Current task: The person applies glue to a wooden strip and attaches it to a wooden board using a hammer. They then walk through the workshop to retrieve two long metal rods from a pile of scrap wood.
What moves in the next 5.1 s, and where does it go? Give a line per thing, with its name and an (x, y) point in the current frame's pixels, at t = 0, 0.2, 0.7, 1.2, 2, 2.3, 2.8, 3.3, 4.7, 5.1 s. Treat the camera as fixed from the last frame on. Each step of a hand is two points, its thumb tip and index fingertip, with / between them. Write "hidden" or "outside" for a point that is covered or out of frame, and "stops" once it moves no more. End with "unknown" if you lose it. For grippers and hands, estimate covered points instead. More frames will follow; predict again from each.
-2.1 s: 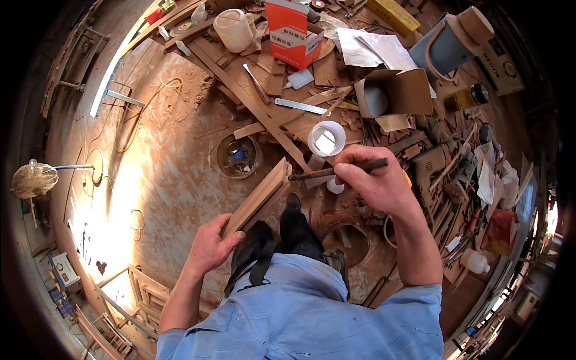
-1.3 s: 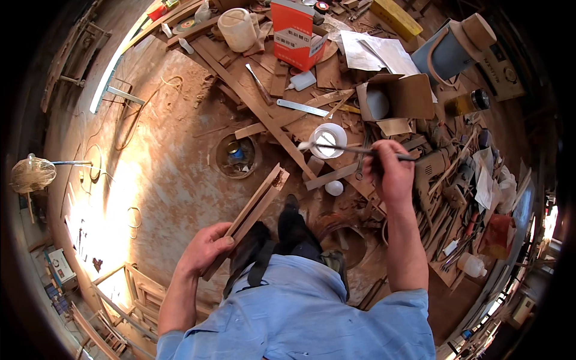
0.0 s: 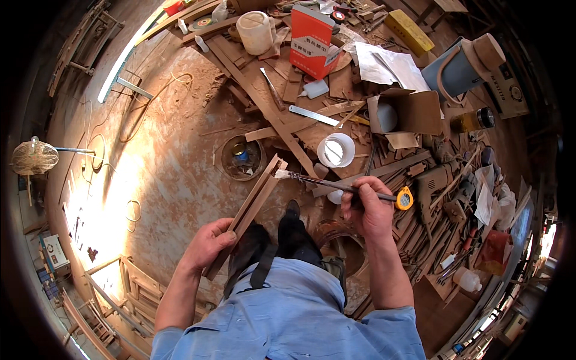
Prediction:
grooved wooden strip: (248, 214) (246, 215) (244, 214) (242, 212) (249, 216) (247, 214) (250, 213) (214, 183) (232, 162) (228, 162)
dark-handled glue brush: (336, 185) (341, 175) (335, 177) (331, 181) (335, 176) (328, 189) (337, 172) (357, 156) (343, 175) (338, 175)
left hand: (233, 236)/(242, 229) (232, 238)/(241, 229) (230, 236)/(238, 230) (230, 233)/(238, 228) (232, 238)/(241, 228) (234, 237)/(242, 229) (233, 235)/(242, 226) (208, 194)/(218, 194) (215, 157)/(225, 154) (209, 158)/(221, 155)
right hand: (363, 183)/(355, 182) (363, 176)/(357, 176) (358, 180)/(351, 177) (358, 185)/(350, 182) (350, 182)/(346, 178) (344, 195)/(339, 192) (358, 175)/(351, 173) (363, 156)/(362, 156) (370, 169)/(360, 173) (363, 168)/(353, 173)

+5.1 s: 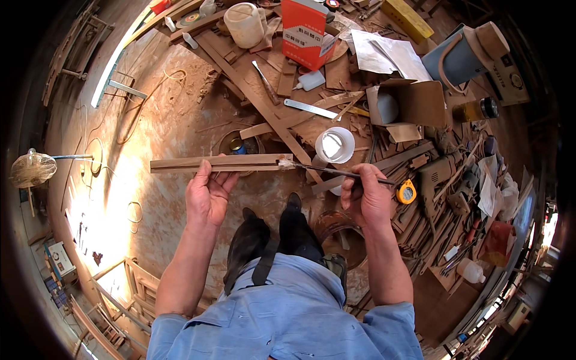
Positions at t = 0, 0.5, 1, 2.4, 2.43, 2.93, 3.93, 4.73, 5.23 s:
grooved wooden strip: (222, 164) (216, 165) (217, 169) (216, 173) (216, 173) (214, 173) (208, 178) (204, 183) (155, 229)
dark-handled glue brush: (337, 173) (335, 187) (338, 182) (334, 190) (331, 191) (318, 200) (333, 190) (359, 149) (355, 142)
left hand: (202, 161)/(214, 157) (203, 166)/(214, 158) (200, 168)/(209, 161) (195, 173)/(206, 170) (195, 173)/(206, 170) (195, 173)/(206, 170) (200, 180)/(203, 169) (192, 183)/(201, 179) (171, 237)/(164, 232)
right hand: (364, 166)/(354, 170) (351, 183)/(339, 184) (358, 186)/(348, 184) (352, 197)/(345, 193) (349, 197)/(342, 194) (330, 211)/(326, 205) (342, 185)/(334, 189) (368, 137)/(363, 146) (385, 148)/(378, 149)

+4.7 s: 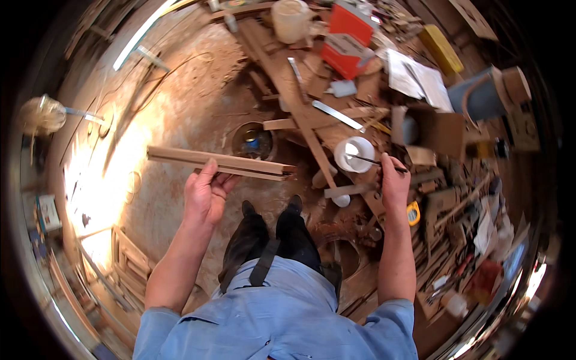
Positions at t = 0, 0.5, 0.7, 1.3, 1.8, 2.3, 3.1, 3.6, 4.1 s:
grooved wooden strip: (221, 164) (161, 198) (154, 225) (169, 316) (134, 294) (135, 302) (139, 302) (138, 298) (134, 291)
framed wooden board: hidden (153, 336) (153, 336) (153, 336) (153, 336) (165, 324) (165, 320) stops
left hand: (209, 161)/(219, 159) (172, 212)/(166, 206) (165, 251)/(155, 242) (167, 318)/(164, 315) (170, 346)/(172, 351) (181, 354)/(191, 355) (176, 350)/(184, 349) (182, 351)/(189, 350) (184, 353)/(191, 351)
right hand: (387, 153)/(381, 161) (401, 166)/(395, 167) (274, 200)/(272, 191) (173, 315)/(162, 307) (134, 300)/(134, 294) (133, 305)/(136, 306) (139, 308)/(142, 306) (140, 304)/(142, 302) (135, 299)/(137, 295)

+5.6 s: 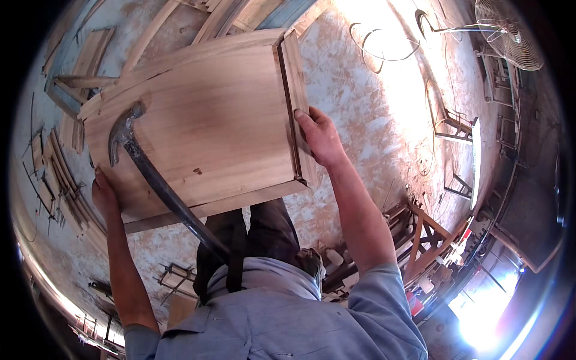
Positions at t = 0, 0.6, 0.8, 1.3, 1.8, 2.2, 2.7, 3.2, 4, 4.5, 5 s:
claw hammer: (164, 190) (164, 190) (164, 190) (161, 193) (186, 158) (367, 183) (349, 210) (347, 213) (347, 191) (351, 173) (358, 197)
framed wooden board: (193, 129) (193, 129) (192, 131) (192, 128) (192, 128) (189, 128) (193, 127) (190, 132) (192, 137) (188, 142) (190, 138)
left hand: (98, 169)/(103, 174) (99, 170)/(104, 175) (99, 173)/(99, 176) (161, 169)/(141, 165) (202, 164)/(190, 127) (210, 67)/(195, 41) (231, 64)/(211, 38) (229, 63)/(212, 38) (232, 66)/(212, 42) (232, 69)/(210, 44) (229, 64)/(212, 42)
right hand: (298, 113)/(292, 112) (296, 110)/(296, 114) (296, 110)/(297, 112) (279, 146)/(300, 120) (229, 217)/(221, 201) (357, 188)/(359, 183) (348, 188)/(338, 196) (346, 193)/(337, 201) (350, 164)/(337, 174) (354, 138)/(339, 150) (354, 170)/(343, 182)

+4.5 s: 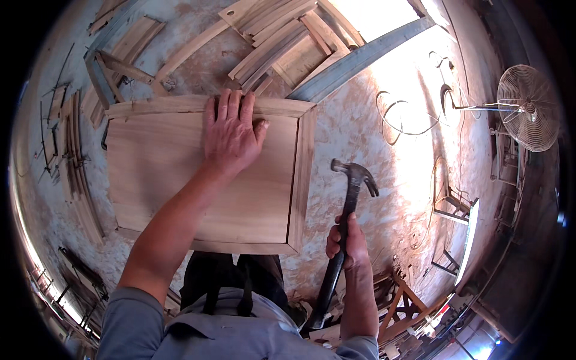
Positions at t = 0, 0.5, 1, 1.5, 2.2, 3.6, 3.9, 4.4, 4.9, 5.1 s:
claw hammer: (341, 245) (342, 266) (330, 274) (329, 268) (330, 235) (349, 242) (352, 241) (362, 288) (293, 334) (269, 332)
framed wooden board: (203, 175) (207, 172) (206, 171) (202, 173) (201, 175) (205, 167) (203, 167) (206, 166) (208, 160) (208, 160)
left hand: (262, 124)/(250, 93) (261, 118)/(252, 93) (260, 117)/(249, 91) (259, 121)/(246, 93) (259, 121)/(246, 95) (132, 159)/(131, 160) (131, 159)/(131, 161) (124, 170)/(131, 170) (114, 202)/(114, 198) (128, 198)/(128, 191)
right hand: (352, 214)/(336, 221) (345, 242)/(332, 250) (335, 254)/(323, 262) (336, 245)/(323, 255) (339, 201)/(325, 211) (357, 209)/(342, 209) (359, 212)/(346, 211) (367, 261)/(358, 268) (291, 320)/(289, 325) (266, 324)/(265, 328)

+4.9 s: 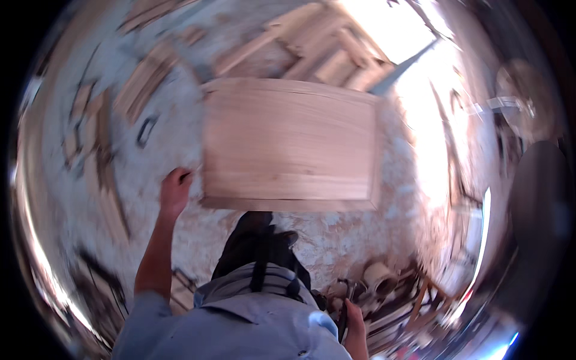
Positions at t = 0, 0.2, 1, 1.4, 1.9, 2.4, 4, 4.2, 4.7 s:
claw hammer: (345, 315) (321, 317) (277, 345) outside outside outside hidden hidden hidden
left hand: (189, 176)/(188, 173) (222, 165)/(221, 158) (352, 265)/(355, 259) (362, 224)/(365, 228) (347, 302)/(348, 291) (363, 296)/(364, 292) (200, 321)/(204, 320) (139, 302)/(143, 301) (131, 299)/(136, 299)
right hand: (345, 300)/(342, 305) (320, 307)/(318, 312) (282, 338)/(272, 338) outside outside (283, 351)/(279, 346) (123, 218)/(127, 219) (128, 197)/(127, 200) (77, 232)/(79, 233)

